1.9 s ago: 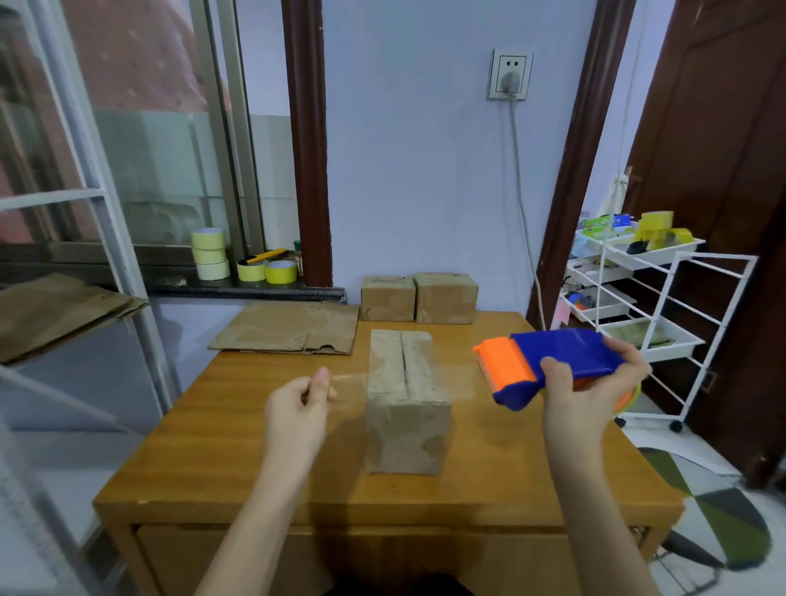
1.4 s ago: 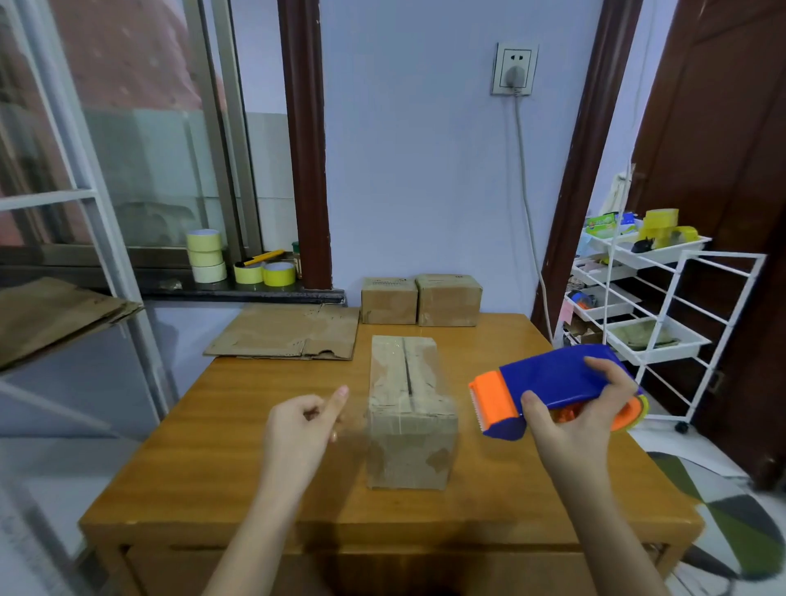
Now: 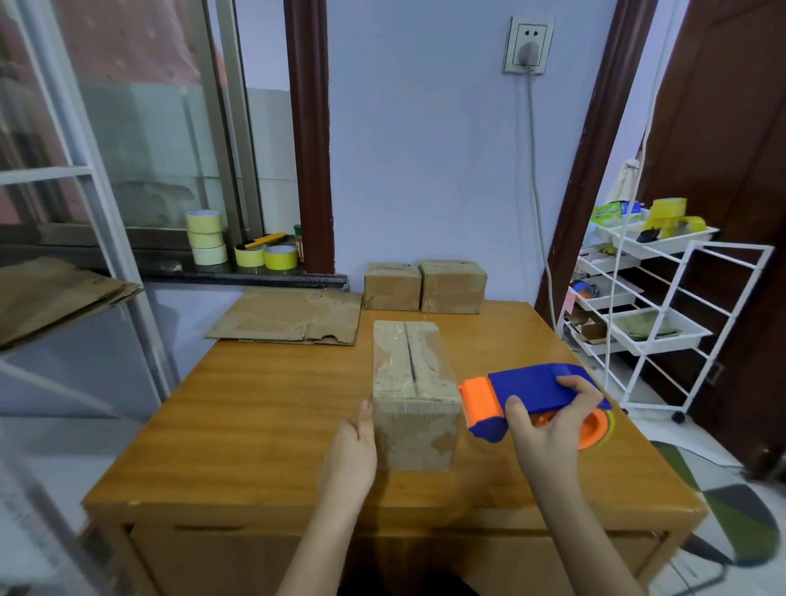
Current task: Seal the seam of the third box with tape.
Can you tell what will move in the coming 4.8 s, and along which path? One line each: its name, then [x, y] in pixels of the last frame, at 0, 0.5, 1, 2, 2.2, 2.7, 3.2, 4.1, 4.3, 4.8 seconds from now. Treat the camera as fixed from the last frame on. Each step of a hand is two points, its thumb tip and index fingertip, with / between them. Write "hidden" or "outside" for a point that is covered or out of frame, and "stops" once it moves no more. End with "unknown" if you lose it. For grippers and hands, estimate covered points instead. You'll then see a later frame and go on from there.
blue and orange tape dispenser: [537, 403] [533, 405] [532, 406] [549, 409] [556, 397] [546, 402] [524, 395] [509, 337] [481, 354] [507, 408]
left hand: [365, 399]/[364, 423] [412, 442]/[364, 384] [415, 410]/[415, 351] [425, 435]/[437, 392] [427, 429]/[437, 395] [452, 388]/[459, 350] [453, 389]/[459, 351] [465, 390]/[463, 351] [464, 391]/[462, 352] [460, 397]/[461, 354]
right hand: [505, 392]/[555, 374] [505, 396]/[549, 376] [503, 397]/[548, 377] [529, 394]/[574, 384] [538, 378]/[576, 368] [502, 404]/[536, 376] [468, 392]/[498, 364] [478, 368]/[479, 303] [471, 394]/[463, 338] [501, 448]/[489, 410]

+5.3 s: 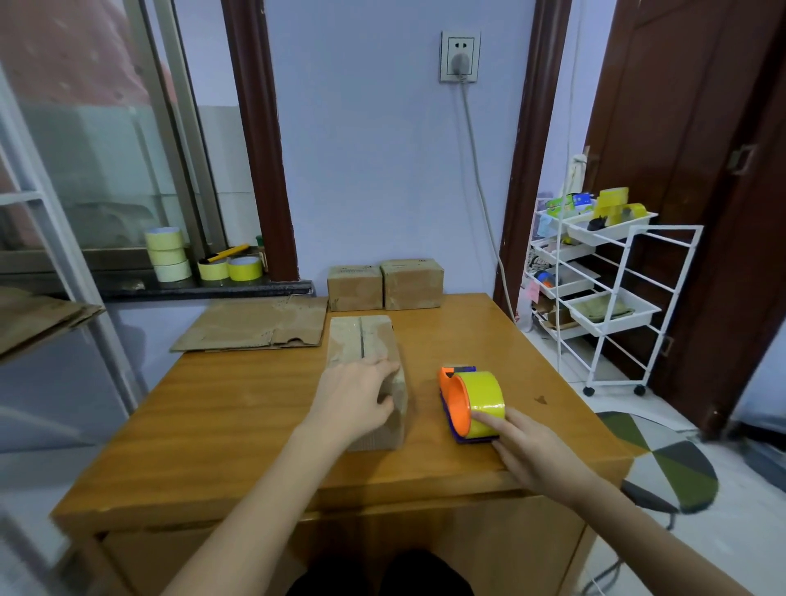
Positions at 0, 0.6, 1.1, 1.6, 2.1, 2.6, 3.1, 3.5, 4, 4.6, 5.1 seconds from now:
brown cardboard box: [366, 381] [364, 388] [364, 382] [353, 396] stops
left hand: [398, 382]/[405, 344] [397, 368]/[383, 327] [336, 373]/[327, 357] [310, 387]/[314, 364] [315, 426]/[326, 385] [328, 410]/[333, 393] [328, 420]/[331, 387] [330, 437]/[333, 390] [339, 402]/[324, 396] [350, 407]/[328, 398] [331, 394]/[330, 387]
right hand: [492, 441]/[467, 401] [493, 425]/[495, 369] [395, 379]/[402, 357] [396, 396]/[393, 366] [398, 415]/[380, 381] [394, 401]/[382, 381] [391, 419]/[384, 377] [375, 455]/[383, 379] [388, 401]/[390, 389] [374, 402]/[386, 390] [400, 394]/[385, 392]

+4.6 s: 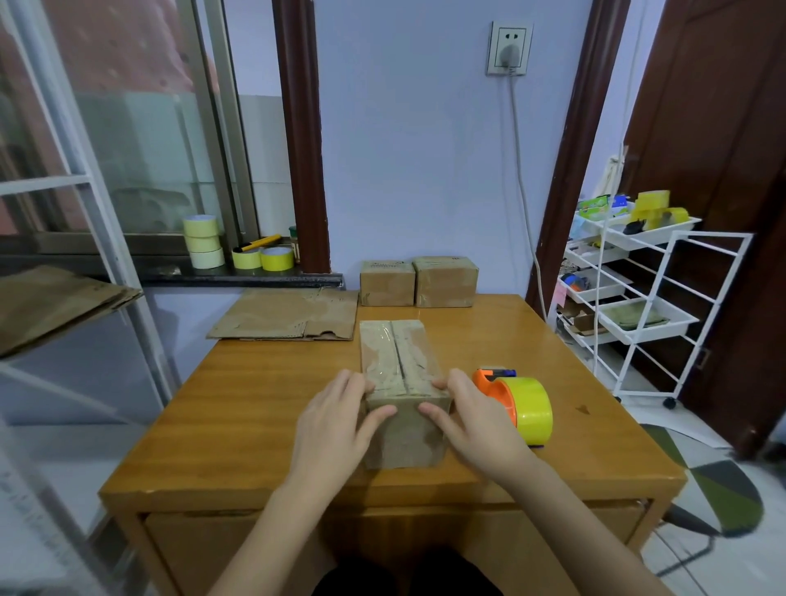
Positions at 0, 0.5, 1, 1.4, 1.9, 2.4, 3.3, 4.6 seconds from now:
brown cardboard box: [402, 394] [402, 395] [405, 392] [411, 387] [405, 387] [409, 403] [413, 423] [425, 419]
left hand: [395, 406]/[371, 396] [378, 392]/[375, 385] [411, 402]/[415, 376] [411, 378]/[404, 347] [397, 444]/[428, 342] [380, 426]/[347, 323] [392, 394]/[398, 363] [385, 381]/[400, 363]
right hand: [419, 403]/[430, 391] [446, 396]/[430, 393] [436, 425]/[454, 365] [404, 462]/[457, 364] [404, 436]/[431, 336] [428, 419]/[442, 322] [469, 375]/[458, 353] [516, 433]/[519, 411]

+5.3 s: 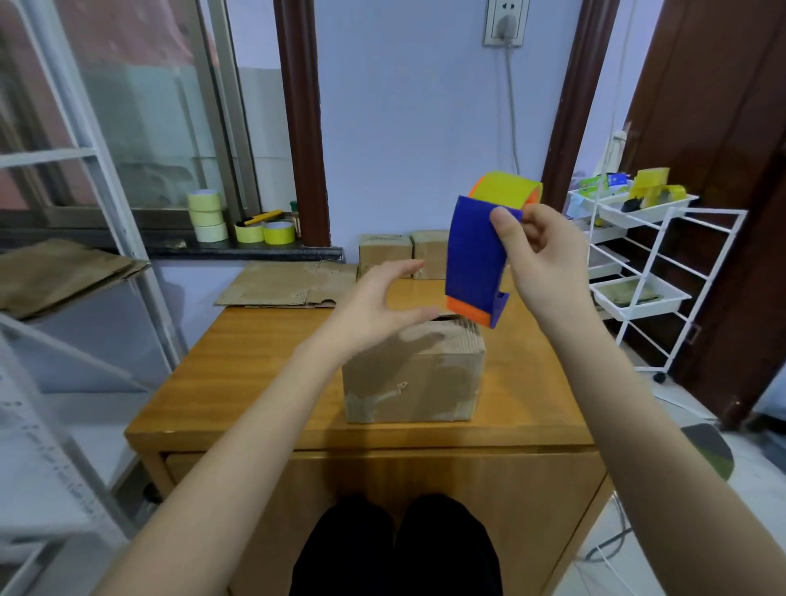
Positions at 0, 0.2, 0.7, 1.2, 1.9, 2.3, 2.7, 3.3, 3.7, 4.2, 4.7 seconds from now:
blue and orange tape dispenser: [488, 249] [461, 226] [454, 222] [453, 231] [437, 240] [421, 240] [421, 243] [443, 250] [473, 250] [450, 270] [430, 260]
left hand: [440, 307]/[425, 255] [471, 293]/[441, 253] [444, 282]/[433, 221] [380, 254]/[399, 274] [376, 261]/[394, 269] [386, 290]/[394, 288] [375, 285]/[374, 280] [358, 259]/[352, 284] [324, 274]/[326, 289] [330, 293]/[329, 301] [329, 307]/[327, 324]
right hand: [495, 207]/[507, 248] [470, 184]/[481, 220] [424, 256]/[437, 182] [444, 239]/[483, 205] [437, 245]/[478, 216] [427, 250]/[467, 222] [420, 252]/[469, 229] [435, 248]/[488, 221] [454, 256]/[503, 225] [421, 286]/[456, 247] [401, 286]/[418, 241]

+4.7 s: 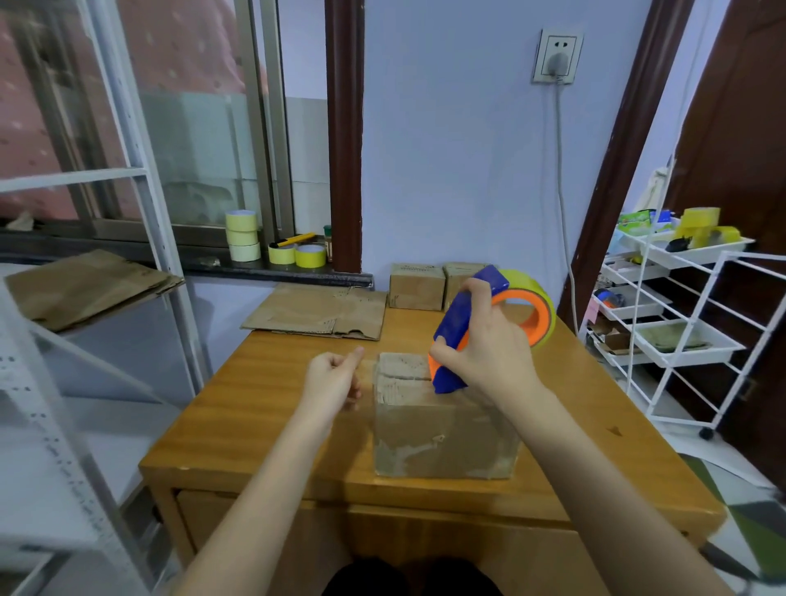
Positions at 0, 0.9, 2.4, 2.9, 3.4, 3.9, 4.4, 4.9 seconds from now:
brown cardboard box: [445, 415] [445, 415] [432, 413] [434, 413] [446, 415] [446, 415] [430, 412] [419, 409]
blue and orange tape dispenser: [491, 324] [488, 327] [490, 342] [502, 342] [553, 348] [531, 331] [528, 335] [526, 360]
left hand: [360, 347]/[357, 365] [356, 391]/[354, 393] [448, 392]/[419, 342] [457, 400]/[420, 346] [470, 406]/[430, 349] [477, 402]/[446, 344] [486, 415]/[456, 349] [473, 408]/[447, 345]
right hand: [441, 332]/[462, 284] [438, 337]/[457, 296] [445, 335]/[479, 308] [468, 334]/[506, 309] [512, 346]/[549, 319] [476, 340]/[495, 296] [476, 340]/[503, 304] [516, 339]/[552, 334]

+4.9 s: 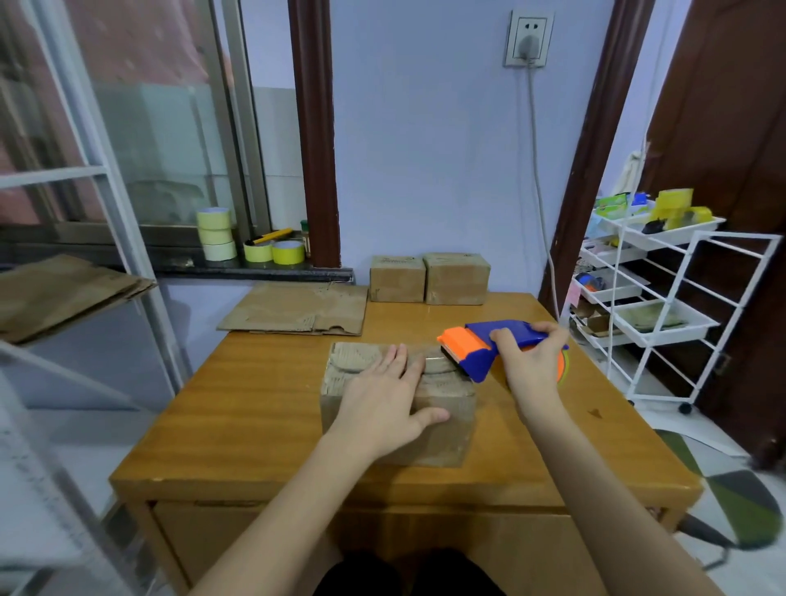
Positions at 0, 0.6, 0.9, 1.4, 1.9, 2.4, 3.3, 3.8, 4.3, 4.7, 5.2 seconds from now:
blue and orange tape dispenser: [505, 349] [515, 350] [519, 354] [517, 356] [532, 354] [537, 357] [533, 366] [531, 368] [541, 363] [551, 358] [571, 359]
left hand: [453, 401]/[425, 338] [459, 402]/[433, 335] [458, 402]/[432, 338] [480, 407]/[448, 332] [481, 406]/[452, 332] [483, 408]/[452, 332] [494, 408]/[469, 334] [492, 406]/[468, 336] stops
right hand: [494, 329]/[530, 322] [512, 324]/[547, 320] [508, 336]/[549, 329] [512, 336]/[554, 332] [523, 332]/[565, 326] [519, 336]/[560, 325] [522, 338]/[561, 338] [526, 342]/[563, 345] [538, 335]/[576, 335] [548, 329]/[586, 329] [573, 327]/[609, 335]

